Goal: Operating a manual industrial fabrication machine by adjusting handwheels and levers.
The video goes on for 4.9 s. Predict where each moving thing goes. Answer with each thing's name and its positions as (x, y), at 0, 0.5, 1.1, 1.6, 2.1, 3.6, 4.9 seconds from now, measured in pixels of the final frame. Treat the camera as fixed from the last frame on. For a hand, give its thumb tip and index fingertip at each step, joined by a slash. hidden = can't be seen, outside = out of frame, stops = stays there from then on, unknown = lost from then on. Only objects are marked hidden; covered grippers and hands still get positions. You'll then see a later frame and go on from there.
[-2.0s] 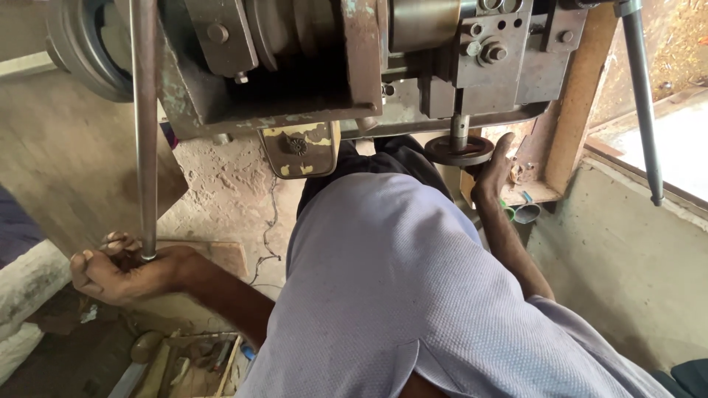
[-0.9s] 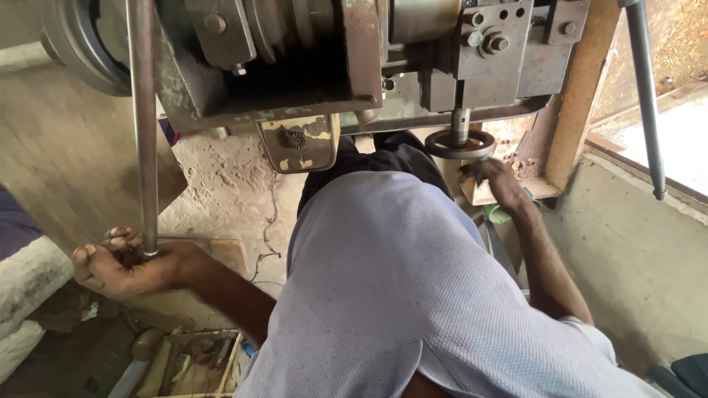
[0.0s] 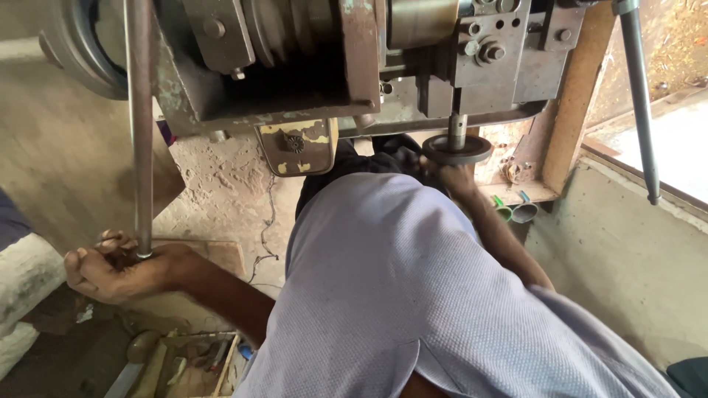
long steel lever: (142, 113) (143, 116) (135, 105) (132, 99) (134, 99) (131, 104) (124, 104)
left hand: (95, 262)/(86, 248) (85, 268)/(79, 249) (80, 262)/(82, 243) (79, 263)/(76, 246) (106, 244)/(95, 260) (80, 273)/(84, 249) (85, 258)/(84, 244)
right hand: (434, 159)/(431, 157) (513, 138)/(473, 138) (512, 135)/(467, 141) (472, 157)/(463, 167) (432, 154)/(429, 151) (509, 138)/(466, 148) (467, 156)/(457, 148)

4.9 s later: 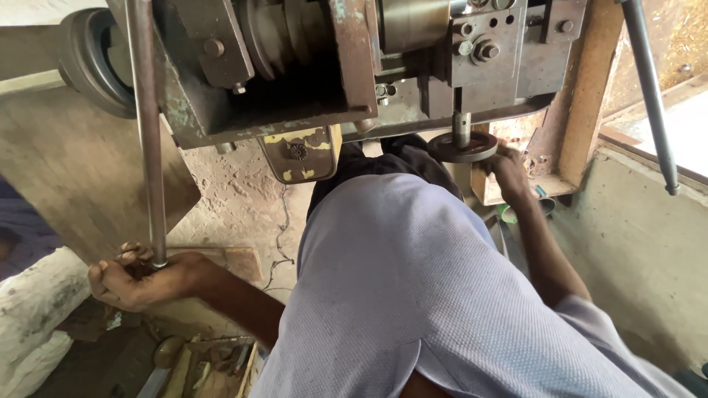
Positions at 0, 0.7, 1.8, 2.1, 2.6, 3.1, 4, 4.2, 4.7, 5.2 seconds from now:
long steel lever: (148, 123) (151, 122) (151, 110) (153, 109) (154, 108) (155, 110) (155, 108) (156, 112) (160, 110) (157, 99)
left hand: (118, 268)/(116, 255) (105, 276)/(114, 254) (124, 258)/(114, 261) (124, 250)/(111, 266) (99, 274)/(95, 256) (104, 271)/(99, 258) (112, 268)/(111, 253) (114, 270)/(113, 252) (124, 251)/(118, 260) (105, 261)/(98, 252)
right hand: (478, 156)/(468, 149) (518, 135)/(475, 139) (436, 162)/(430, 162) (442, 154)/(443, 150) (442, 159)/(443, 149) (526, 133)/(479, 139) (438, 151)/(434, 148) (481, 158)/(467, 169) (443, 154)/(442, 153) (445, 157)/(444, 146)

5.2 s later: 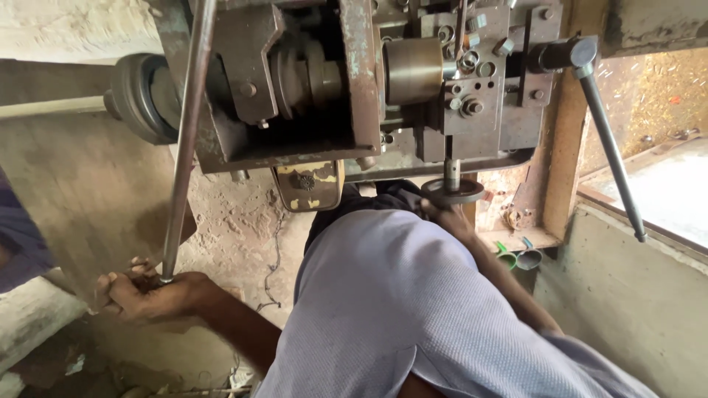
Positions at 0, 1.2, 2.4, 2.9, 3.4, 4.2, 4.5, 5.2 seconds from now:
long steel lever: (186, 139) (181, 141) (180, 140) (185, 141) (186, 143) (199, 150) (188, 137) (187, 142)
left hand: (115, 282)/(110, 272) (107, 288)/(104, 275) (108, 287)/(102, 274) (112, 288)/(108, 276) (115, 289)/(113, 275) (143, 280)/(142, 274) (108, 281)/(108, 271) (109, 283)/(108, 271)
right hand: (432, 203)/(431, 194) (431, 194)/(425, 201) (439, 199)/(433, 189) (502, 181)/(467, 193) (480, 185)/(459, 195) (450, 197)/(437, 190) (441, 203)/(434, 209) (496, 181)/(463, 182)

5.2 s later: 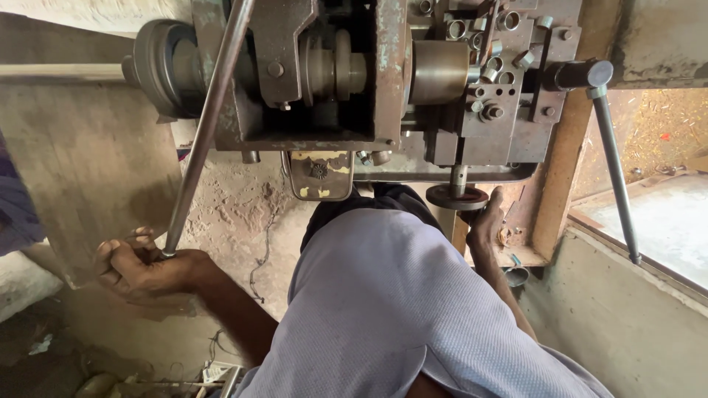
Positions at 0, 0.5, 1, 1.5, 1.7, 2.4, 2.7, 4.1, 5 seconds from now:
left hand: (113, 253)/(113, 240) (117, 252)/(117, 240) (119, 249)/(118, 240) (127, 239)/(131, 239) (108, 254)/(112, 241) (111, 255)/(107, 242) stops
right hand: (503, 193)/(469, 192) (503, 191)/(467, 199) (471, 208)/(458, 213) (441, 202)/(436, 198) (452, 214)/(447, 209) (504, 193)/(469, 202) (506, 194)/(468, 202) (429, 209)/(426, 207) (506, 195)/(467, 199)

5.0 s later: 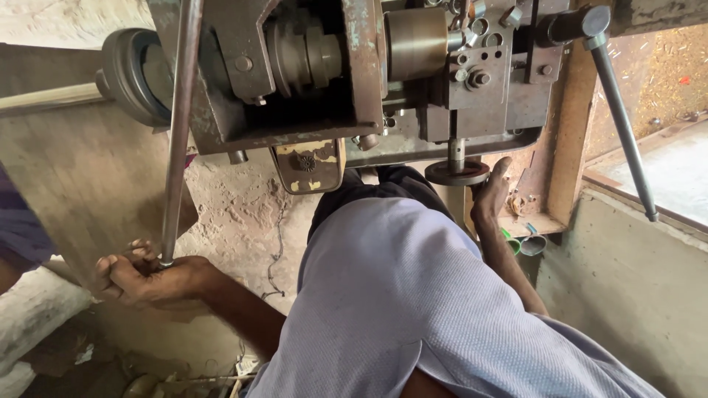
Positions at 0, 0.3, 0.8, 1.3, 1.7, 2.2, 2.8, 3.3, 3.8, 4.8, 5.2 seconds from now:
long steel lever: (178, 124) (181, 124) (179, 125) (190, 130) (176, 127) (177, 126) (177, 126) (179, 127) (193, 129) (181, 126) (180, 125)
left hand: (114, 266)/(107, 256) (114, 267)/(109, 257) (116, 267)/(107, 257) (141, 262)/(134, 250) (111, 268)/(104, 259) (113, 267)/(105, 259) (114, 266)/(108, 259) (113, 265)/(111, 254) (142, 252)/(152, 246) (113, 265)/(112, 255) (114, 264)/(109, 256)
right hand: (511, 162)/(471, 170) (510, 160)/(473, 175) (432, 179)/(432, 179) (441, 181)/(435, 176) (453, 191)/(449, 180) (489, 166)/(465, 168) (509, 158)/(466, 167) (443, 175)/(439, 177) (446, 174)/(440, 167) (506, 160)/(471, 166) (508, 158)/(468, 170)

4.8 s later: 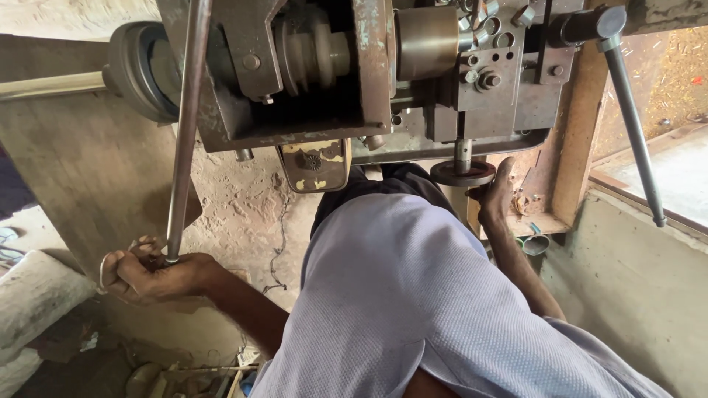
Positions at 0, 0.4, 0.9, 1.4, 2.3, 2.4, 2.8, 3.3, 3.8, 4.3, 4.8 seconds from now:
left hand: (118, 261)/(117, 251) (119, 260)/(114, 251) (121, 261)/(120, 250) (135, 256)/(134, 245) (121, 260)/(114, 251) (122, 259)/(114, 252) (123, 261)/(115, 250) (125, 254)/(126, 244) (134, 261)/(136, 246) (115, 255)/(114, 245) (118, 260)/(112, 251)
right hand: (513, 162)/(477, 167) (515, 160)/(474, 170) (428, 178)/(433, 183) (457, 179)/(446, 174) (476, 172)/(458, 177) (504, 163)/(473, 168) (516, 159)/(479, 173) (437, 173)/(438, 176) (444, 186)/(439, 182) (453, 188)/(447, 188) (483, 169)/(463, 173)

